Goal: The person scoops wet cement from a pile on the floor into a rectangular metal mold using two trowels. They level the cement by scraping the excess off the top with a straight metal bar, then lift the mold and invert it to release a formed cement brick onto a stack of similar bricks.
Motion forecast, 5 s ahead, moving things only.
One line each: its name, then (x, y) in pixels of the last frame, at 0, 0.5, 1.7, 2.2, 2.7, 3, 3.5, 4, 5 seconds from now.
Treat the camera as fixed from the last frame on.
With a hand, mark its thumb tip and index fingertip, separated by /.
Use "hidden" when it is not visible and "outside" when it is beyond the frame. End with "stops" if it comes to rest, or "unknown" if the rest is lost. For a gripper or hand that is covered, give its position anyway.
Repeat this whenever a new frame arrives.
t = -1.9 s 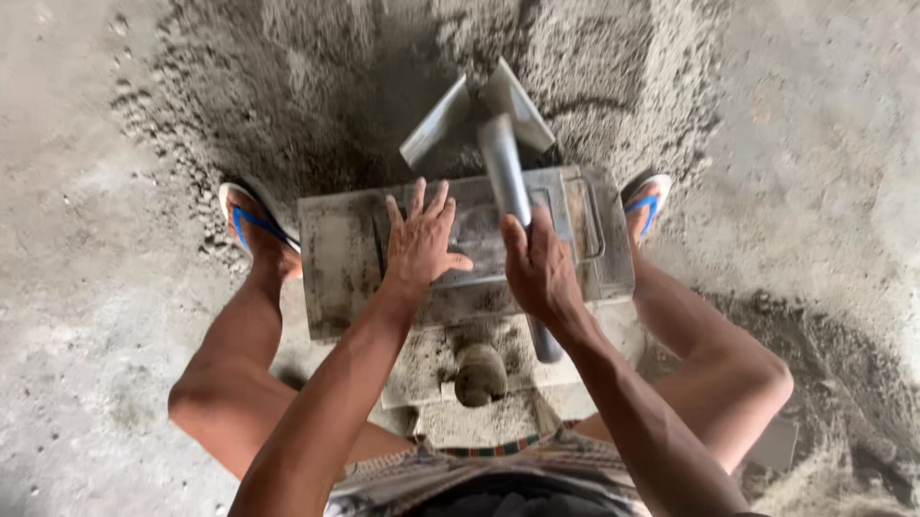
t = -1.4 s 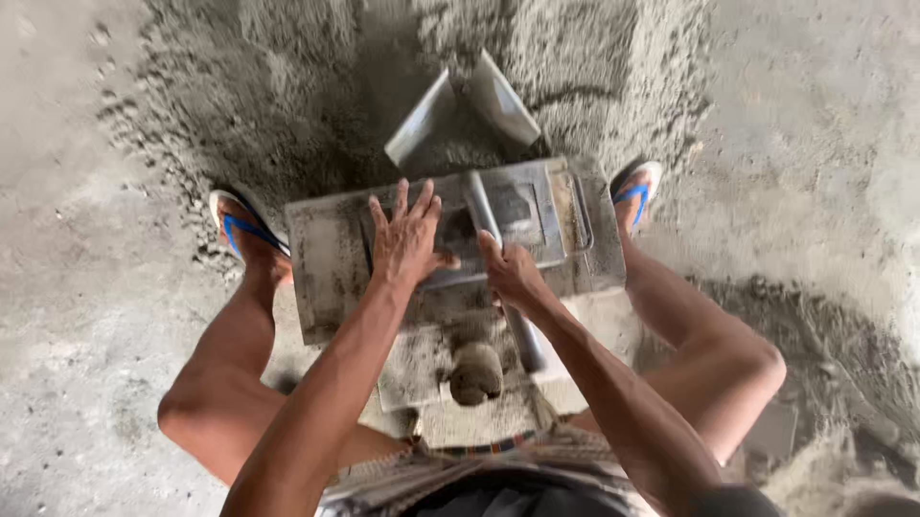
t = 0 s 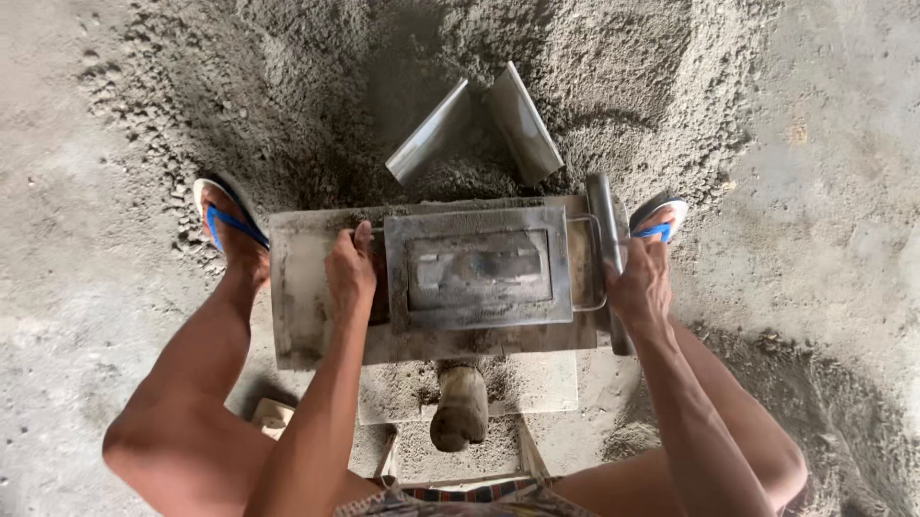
rectangular metal mold with handles: (477, 269) (484, 347) (481, 416) (473, 391) stops
dark metal press plate with raised grip: (477, 269) (484, 352) (479, 466) (479, 466) (482, 465) (486, 468) (269, 297) (241, 271) (304, 292)
left hand: (362, 236)/(366, 253) (358, 337)/(365, 343) (387, 389)/(389, 403) (384, 388)/(388, 400) (494, 504)/(489, 449) (498, 505)/(489, 450) (281, 293)/(238, 294) (253, 264)/(211, 268) (360, 393)/(387, 396)
right hand: (612, 269)/(621, 262) (566, 262)/(565, 264) (585, 381)/(567, 396) (579, 379)/(575, 370) outside/(538, 478) outside/(529, 485) (352, 386)/(329, 369) (317, 356)/(307, 354) (594, 407)/(572, 394)

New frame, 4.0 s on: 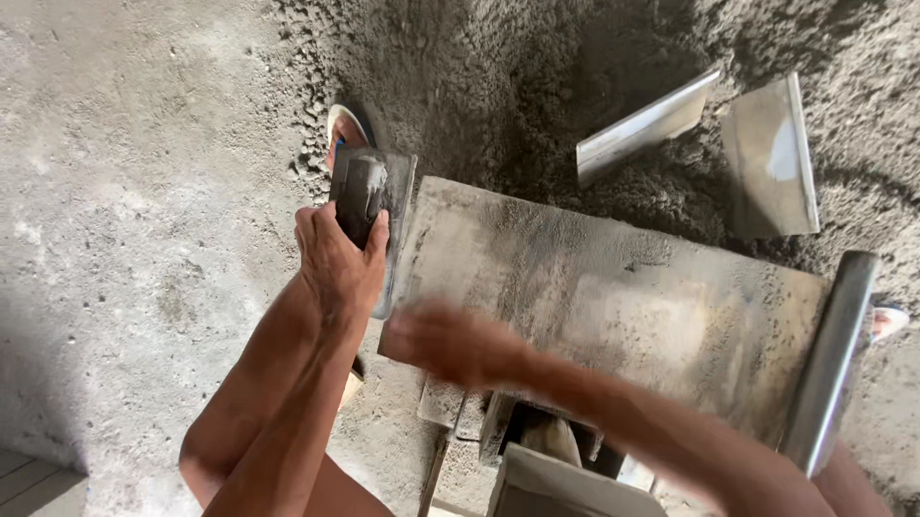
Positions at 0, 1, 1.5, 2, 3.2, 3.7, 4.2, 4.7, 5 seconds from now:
dark metal press plate with raised grip: (367, 223) (428, 267) stops
gray cement brick: (575, 491) (575, 491) (574, 513) hidden hidden hidden outside outside outside
left hand: (385, 221)/(339, 211) (462, 415)/(479, 417) (490, 453)/(497, 437) unknown
right hand: (428, 356)/(414, 347) outside/(701, 499) (672, 503)/(632, 503) unknown

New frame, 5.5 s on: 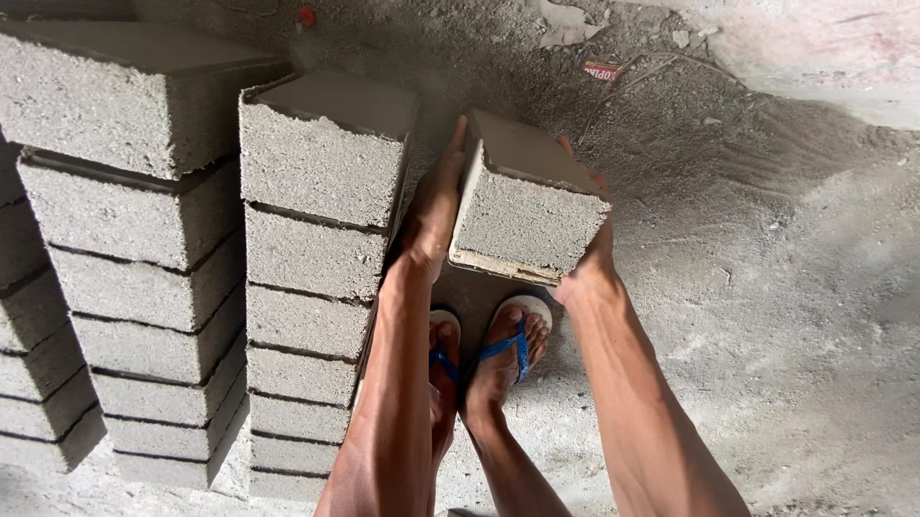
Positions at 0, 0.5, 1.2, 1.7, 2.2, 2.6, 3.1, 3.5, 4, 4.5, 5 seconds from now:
gray cement brick: (528, 197) (529, 199) (534, 236) (534, 236) hidden hidden hidden hidden hidden hidden hidden
flat black base plate: (505, 267) (509, 269) (522, 278) hidden outside outside outside outside outside outside outside
left hand: (468, 165)/(464, 118) (465, 163)/(461, 121) (471, 252)/(464, 214) outside outside outside outside outside outside outside outside
right hand: (574, 190)/(560, 165) (578, 202)/(563, 181) (550, 256)/(535, 239) outside outside outside outside outside outside outside outside

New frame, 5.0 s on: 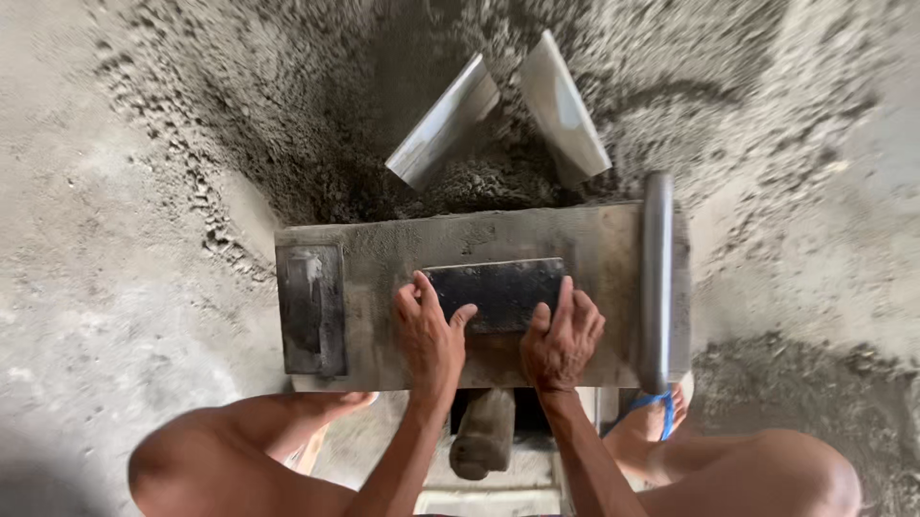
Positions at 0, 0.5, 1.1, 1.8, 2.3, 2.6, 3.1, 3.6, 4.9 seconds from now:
rectangular metal mold with handles: (500, 416) (500, 416) (500, 416) (517, 460) (513, 297) (510, 308) stops
flat black base plate: (494, 294) (499, 360) (500, 324) (500, 324) (500, 324) hidden hidden hidden hidden
flat metal scraper: (443, 122) (443, 122) (443, 122) (443, 122) (443, 122) (443, 122) (326, 106) (376, 130) (416, 175)
flat metal scraper: (563, 108) (563, 108) (563, 108) (563, 108) (563, 108) (563, 108) (629, 68) (559, 101) (630, 161)
left hand: (477, 312)/(420, 284) (439, 371)/(430, 380) (419, 393)/(400, 383) (370, 422)/(391, 441) (362, 286)/(389, 308) (371, 175)/(360, 161) (329, 118)/(327, 114) (373, 143)/(369, 161) (412, 223)/(404, 191)
right hand: (547, 314)/(570, 283) (571, 342)/(578, 352) (597, 401)/(609, 381) (668, 439)/(644, 446) (663, 265)/(644, 265) (646, 183)/(658, 172) (624, 94)/(635, 86) (564, 109)/(575, 128) (615, 199)/(600, 200)

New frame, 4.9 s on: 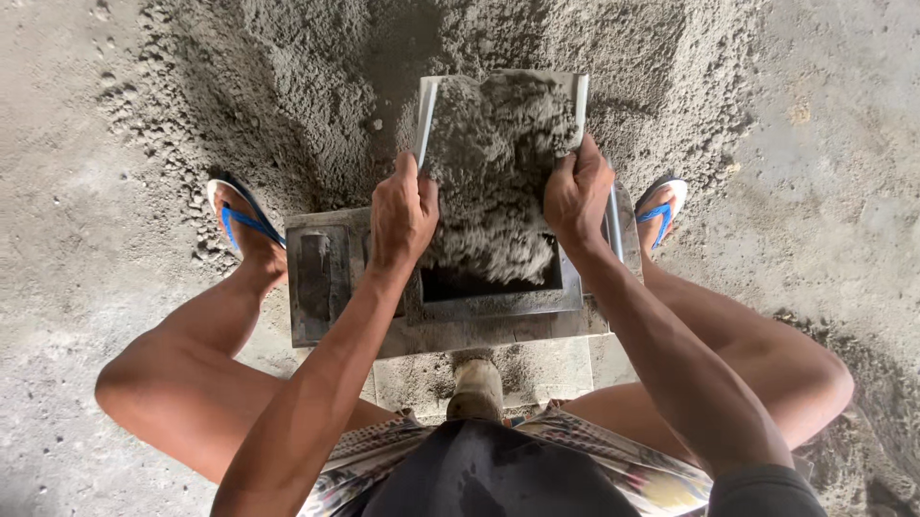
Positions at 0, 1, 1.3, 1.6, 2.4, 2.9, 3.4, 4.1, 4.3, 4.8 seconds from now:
flat metal scraper: (427, 144) (477, 196) (413, 122) (370, 143) (417, 247) (481, 235) (434, 216) (387, 121) (387, 125) (359, 130)
flat metal scraper: (578, 136) (518, 282) (548, 152) (449, 181) (547, 217) (524, 366) (514, 235) (476, 162) (455, 179) (450, 176)
left hand: (422, 183)/(414, 161) (448, 213)/(461, 199) (414, 133)/(402, 123) (366, 144)/(355, 135) (430, 286)/(412, 271) (463, 250)/(479, 231) (423, 265)/(419, 236) (383, 137)/(376, 121) (381, 140)/(374, 126) (355, 144)/(342, 126)
right hand: (570, 165)/(560, 169) (552, 271)/(550, 269) (556, 161)/(569, 167) (458, 177)/(455, 182) (573, 238)/(542, 223) (561, 324)/(544, 327) (558, 239)/(529, 231) (501, 161)/(493, 167) (482, 175)/(475, 179) (473, 179)/(467, 182)

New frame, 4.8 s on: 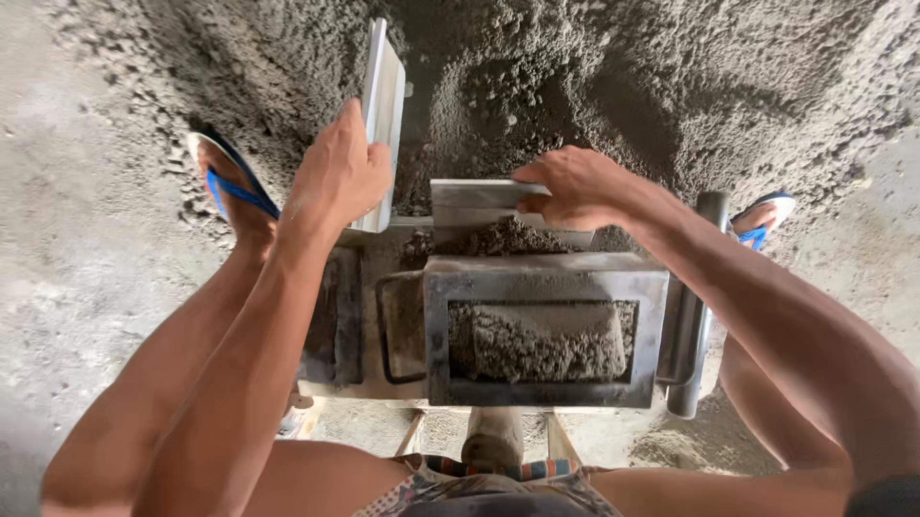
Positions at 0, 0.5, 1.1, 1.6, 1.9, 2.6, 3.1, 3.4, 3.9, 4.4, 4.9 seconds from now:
flat metal scraper: (379, 126) (449, 302) (510, 319) (503, 303) (357, 331) (497, 125) stops
flat metal scraper: (503, 205) (534, 370) (664, 401) (672, 403) (719, 386) (620, 116) stops
wooden tamper with handle: (298, 416) (298, 416) (298, 416) (298, 416) (298, 416) (298, 416) (288, 424) (283, 428) (276, 433) (136, 482) (516, 407)
left hand: (373, 161)/(354, 118) (434, 370)/(427, 313) (488, 374)/(495, 320) (458, 375)/(475, 322) (364, 351)/(355, 332) (434, 167)/(420, 179) (376, 291)/(374, 324) (182, 337)/(204, 333) (305, 415)/(273, 401) (171, 461)/(138, 440) (584, 495)/(541, 403)
right hand: (535, 215)/(523, 207) (589, 356)/(544, 341) (691, 444)/(669, 405) (696, 429)/(690, 420) (698, 397)/(699, 417) (691, 192)/(697, 212) (701, 328)/(691, 342) (478, 334)/(504, 330) (263, 464)/(229, 439) (116, 498)/(93, 504) (737, 316)/(746, 289)

